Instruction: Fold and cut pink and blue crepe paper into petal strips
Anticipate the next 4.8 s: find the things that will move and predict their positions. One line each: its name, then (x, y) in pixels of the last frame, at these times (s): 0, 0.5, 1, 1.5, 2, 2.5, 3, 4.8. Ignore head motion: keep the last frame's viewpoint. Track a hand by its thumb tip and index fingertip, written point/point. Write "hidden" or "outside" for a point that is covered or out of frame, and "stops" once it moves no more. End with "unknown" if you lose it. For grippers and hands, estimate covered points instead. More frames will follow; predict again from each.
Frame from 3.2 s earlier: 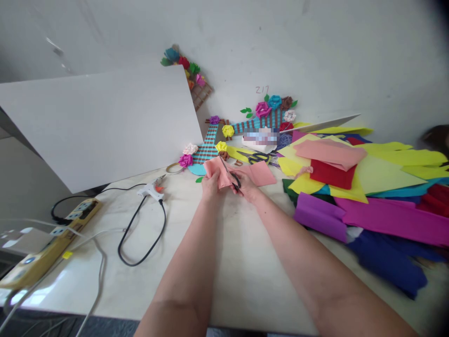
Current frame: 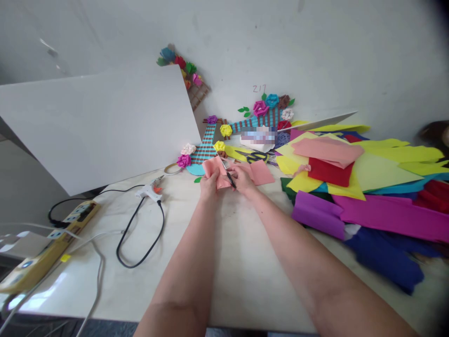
black-handled scissors: (228, 173) (231, 172) (231, 171) (238, 167) (234, 167) (241, 165) stops
left hand: (220, 169)/(219, 171) (222, 169)/(220, 171) (222, 170)/(221, 171) (221, 168)/(219, 170) (220, 169)/(219, 168) (215, 169)/(213, 168) (212, 167)/(210, 165) (218, 179)/(219, 177)
right hand: (221, 177)/(226, 172) (225, 172)/(230, 177) (226, 171)/(229, 173) (233, 166)/(235, 172) (228, 175)/(231, 169) (235, 168)/(237, 165) (235, 164)/(237, 167) (235, 167)/(239, 160)

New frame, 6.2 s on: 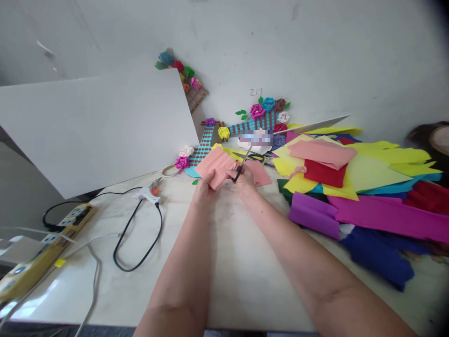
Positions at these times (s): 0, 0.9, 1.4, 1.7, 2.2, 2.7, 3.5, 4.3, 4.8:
black-handled scissors: (241, 166) (235, 169) (234, 171) (234, 171) (239, 167) (242, 166) (231, 174) (223, 178) (224, 179)
folded pink crepe paper strip: (217, 168) (217, 185) (221, 186) (221, 186) (222, 184) (223, 184) (209, 175) stops
left hand: (216, 170)/(215, 165) (218, 181)/(218, 176) (224, 175)/(224, 175) (229, 181)/(228, 179) (229, 181)/(227, 178) (230, 182)/(226, 181) (215, 171)/(213, 174) (217, 171)/(220, 174) (217, 171)/(218, 174)
right hand: (228, 169)/(236, 169) (227, 181)/(225, 168) (226, 181)/(225, 166) (227, 181)/(224, 167) (229, 172)/(229, 162) (234, 170)/(234, 159) (222, 174)/(227, 177) (215, 177)/(220, 182) (217, 177)/(222, 183)

